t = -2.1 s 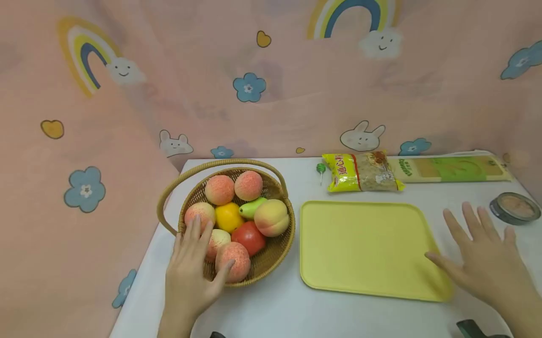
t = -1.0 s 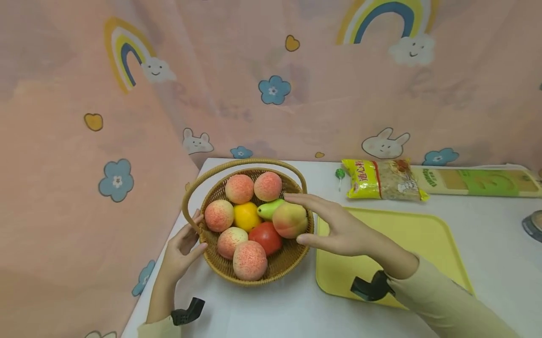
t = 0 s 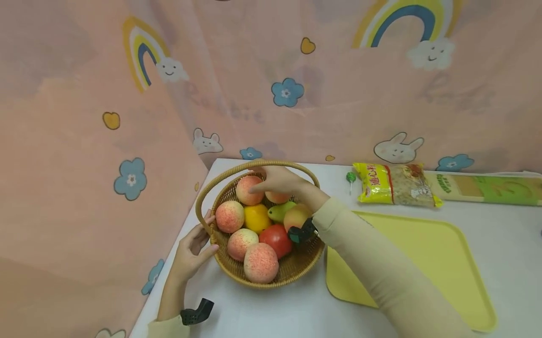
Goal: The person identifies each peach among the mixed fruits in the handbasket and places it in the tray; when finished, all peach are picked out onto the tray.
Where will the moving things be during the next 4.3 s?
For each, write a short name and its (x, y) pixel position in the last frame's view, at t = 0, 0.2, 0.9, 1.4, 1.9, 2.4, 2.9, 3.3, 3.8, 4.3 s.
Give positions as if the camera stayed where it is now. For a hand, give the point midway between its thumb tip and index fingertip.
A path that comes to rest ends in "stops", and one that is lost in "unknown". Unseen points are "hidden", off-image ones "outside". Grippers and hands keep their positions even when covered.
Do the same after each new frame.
pink speckled peach: (249, 191) (249, 191) (249, 191) (249, 192) (247, 192) (247, 190) (243, 187) (251, 202) (307, 218) (352, 210)
right hand: (255, 178) (253, 172) (257, 183) (258, 186) (256, 187) (256, 188) (250, 186) (258, 199) (318, 211) (361, 208)

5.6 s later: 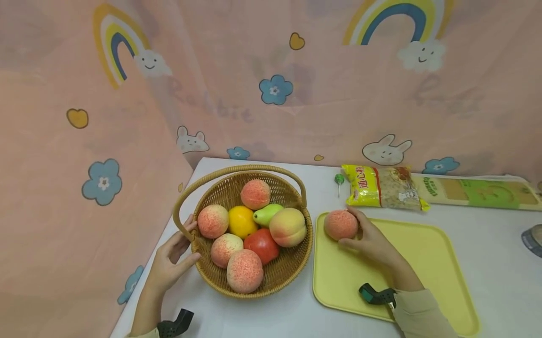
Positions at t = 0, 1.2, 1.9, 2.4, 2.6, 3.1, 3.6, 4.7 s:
pink speckled peach: (213, 221) (213, 221) (213, 221) (212, 222) (212, 222) (213, 217) (221, 212) (349, 222)
right hand: (349, 221) (266, 207) (218, 210) (217, 218) (218, 218) (219, 216) (228, 209) (358, 218)

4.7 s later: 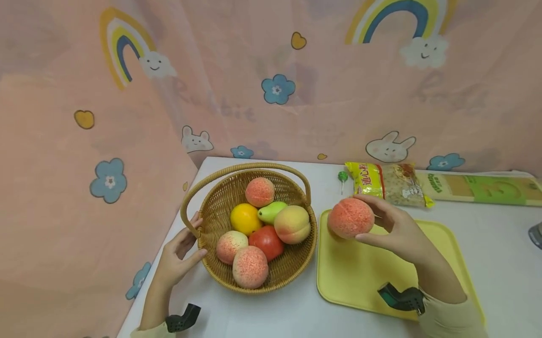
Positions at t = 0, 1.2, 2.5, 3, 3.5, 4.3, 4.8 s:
pink speckled peach: (351, 218) (390, 228) stops
right hand: (361, 214) (398, 222) (402, 216) (346, 218) (276, 202) (256, 183) (259, 186)

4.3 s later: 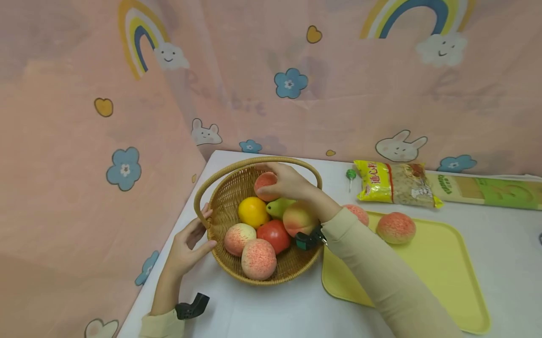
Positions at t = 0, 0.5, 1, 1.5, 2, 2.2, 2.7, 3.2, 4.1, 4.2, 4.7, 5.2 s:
pink speckled peach: (267, 186) (266, 187) (267, 187) (265, 187) (259, 184) (258, 185) (253, 189) (268, 202) (394, 215) (407, 217) (447, 223) (445, 235)
right hand: (265, 178) (268, 180) (270, 183) (270, 183) (266, 181) (264, 182) (261, 187) (276, 201) (401, 215) (416, 216) (454, 219) (454, 229)

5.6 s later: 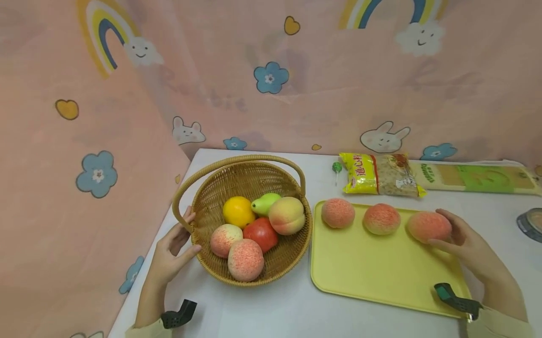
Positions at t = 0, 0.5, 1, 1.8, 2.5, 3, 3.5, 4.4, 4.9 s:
large yellow peach: (287, 216) (287, 216) (287, 216) (287, 216) (286, 216) (285, 216) (284, 216) (343, 240) (344, 256)
right hand: (439, 221) (445, 214) (410, 214) (302, 216) (288, 216) (288, 215) (290, 213) (356, 238) (354, 250)

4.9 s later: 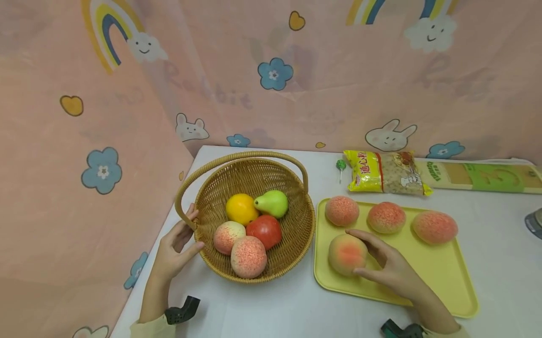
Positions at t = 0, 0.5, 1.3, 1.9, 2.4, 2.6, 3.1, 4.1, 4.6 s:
pink and cream speckled peach: (229, 237) (229, 237) (229, 237) (229, 237) (229, 237) (229, 237) (228, 239) (226, 238) (220, 222)
right hand: (358, 248) (359, 249) (347, 233) (269, 204) (231, 199) (226, 210) (227, 229) (231, 235) (225, 219)

